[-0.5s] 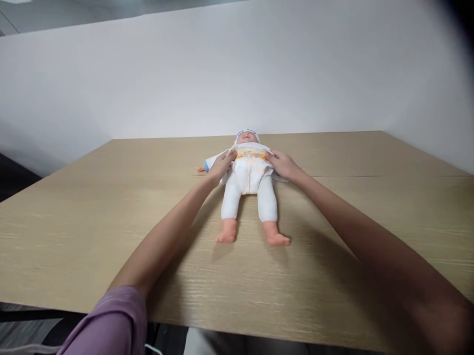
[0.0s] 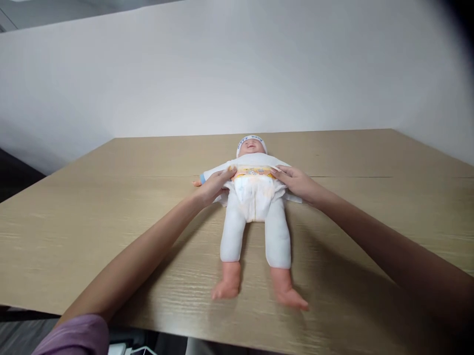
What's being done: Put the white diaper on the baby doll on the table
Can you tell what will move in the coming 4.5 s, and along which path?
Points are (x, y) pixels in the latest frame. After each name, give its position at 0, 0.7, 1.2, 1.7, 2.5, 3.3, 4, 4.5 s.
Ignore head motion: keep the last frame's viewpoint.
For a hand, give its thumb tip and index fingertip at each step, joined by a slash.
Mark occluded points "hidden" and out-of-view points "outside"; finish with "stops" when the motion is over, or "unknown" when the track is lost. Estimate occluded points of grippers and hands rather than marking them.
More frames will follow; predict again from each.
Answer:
left hand: (240, 167)/(240, 177) (270, 174)/(264, 171) (281, 191)/(269, 173) (281, 191)/(272, 171) (237, 179)/(239, 174) (215, 193)/(204, 204) (244, 165)/(235, 180) (245, 175)/(235, 174)
right hand: (268, 168)/(266, 175) (294, 198)/(304, 198) (292, 199)/(304, 201) (281, 171)/(289, 183) (280, 201)/(268, 178) (237, 181)/(253, 183) (238, 174)/(254, 183) (247, 179)/(259, 179)

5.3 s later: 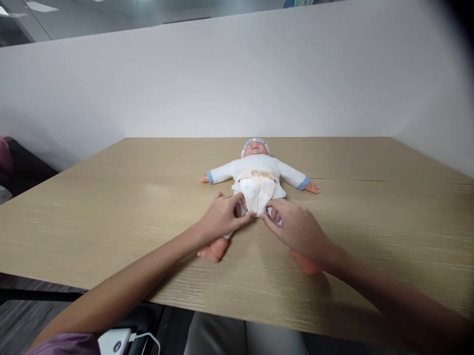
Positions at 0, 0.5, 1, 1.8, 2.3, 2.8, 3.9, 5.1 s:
baby doll in white outfit: (257, 179) (257, 179) (257, 179) (257, 179) (257, 179) (257, 179) (282, 226) outside
white diaper: (258, 191) (258, 191) (259, 193) (258, 195) (257, 195) (258, 196) (297, 255) outside
left hand: (256, 214)/(243, 212) (253, 213)/(248, 212) (253, 214)/(246, 215) (251, 212)/(245, 203) (249, 204)/(249, 202) (249, 203)/(244, 200) (231, 219)/(217, 206) outside
right hand: (267, 214)/(272, 218) (266, 227)/(261, 215) (261, 226)/(266, 218) (270, 211)/(274, 211) (268, 207)/(271, 211) (271, 210)/(276, 213) (308, 195)/(300, 186) outside

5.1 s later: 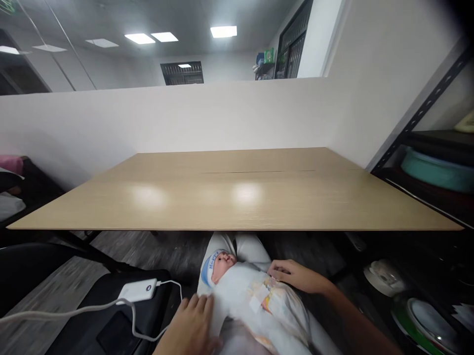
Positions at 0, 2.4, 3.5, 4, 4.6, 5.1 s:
baby doll in white outfit: (252, 299) (241, 293) (238, 301) (235, 301) (231, 298) (248, 290)
white diaper: (278, 309) hidden hidden (246, 238) (246, 238) hidden
left hand: (231, 308)/(235, 281) (275, 308)/(275, 285) (287, 348)/(286, 313) (289, 346)/(289, 311) outside/(276, 310) (210, 296)/(201, 271)

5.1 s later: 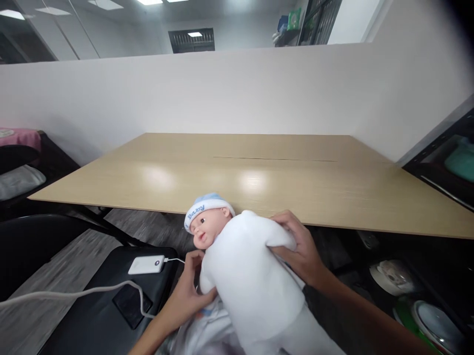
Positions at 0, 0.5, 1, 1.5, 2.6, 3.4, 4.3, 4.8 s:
baby doll in white outfit: (256, 286) (264, 229) (265, 226) (262, 210) (254, 155) (253, 152) stops
white diaper: (254, 230) (254, 230) (254, 230) (254, 230) (254, 230) (254, 230) (254, 230) (260, 256)
left hand: (215, 283)/(206, 258) (228, 215)/(225, 199) (226, 214)/(221, 200) (225, 198)/(221, 188) (227, 153)/(222, 148) (220, 155)/(219, 149) (221, 167)/(221, 170) (250, 251)/(246, 256)
right hand: (268, 241)/(269, 228) (295, 206)/(296, 197) (301, 214)/(301, 201) (296, 203)/(295, 193) (277, 155)/(278, 149) (279, 156)/(279, 151) (279, 182)/(277, 174) (280, 252)/(280, 255)

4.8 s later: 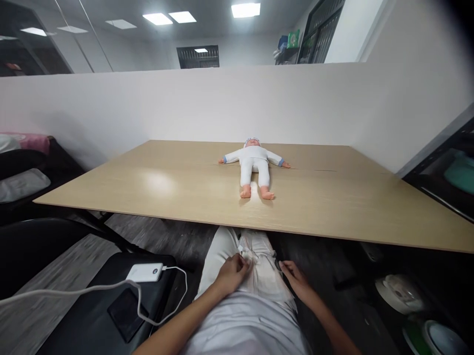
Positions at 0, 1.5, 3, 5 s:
white diaper: (261, 266) (259, 248) (252, 216) (252, 179)
left hand: (251, 261)/(246, 266) (258, 251)/(259, 243) (260, 186)/(268, 185) (244, 172)/(250, 162)
right hand: (281, 263)/(281, 266) (266, 233)/(265, 221) (248, 218)/(245, 201) (271, 173)/(263, 170)

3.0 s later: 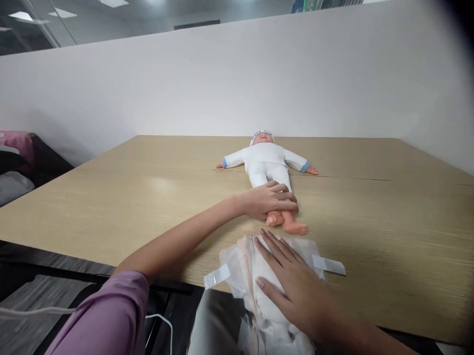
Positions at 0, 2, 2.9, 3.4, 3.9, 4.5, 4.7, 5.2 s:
baby doll in white outfit: (266, 165) (266, 161) (264, 163) (265, 177) stops
white diaper: (270, 286) (265, 199) (265, 199) (267, 189) (264, 168) (264, 183) (265, 185) (265, 189)
left hand: (279, 214)/(292, 212) (253, 195)/(263, 176) (250, 210)/(252, 197) (251, 180)/(252, 181) (257, 149)/(256, 151) (249, 151)/(249, 160) (266, 140)/(265, 147) (286, 175)/(285, 167)
right hand: (261, 278)/(255, 241) (298, 195)/(284, 188) (293, 207)/(283, 202) (286, 186)/(286, 193) (278, 151)/(279, 158) (288, 164)/(288, 166) (297, 178)/(298, 181) (293, 189)/(300, 189)

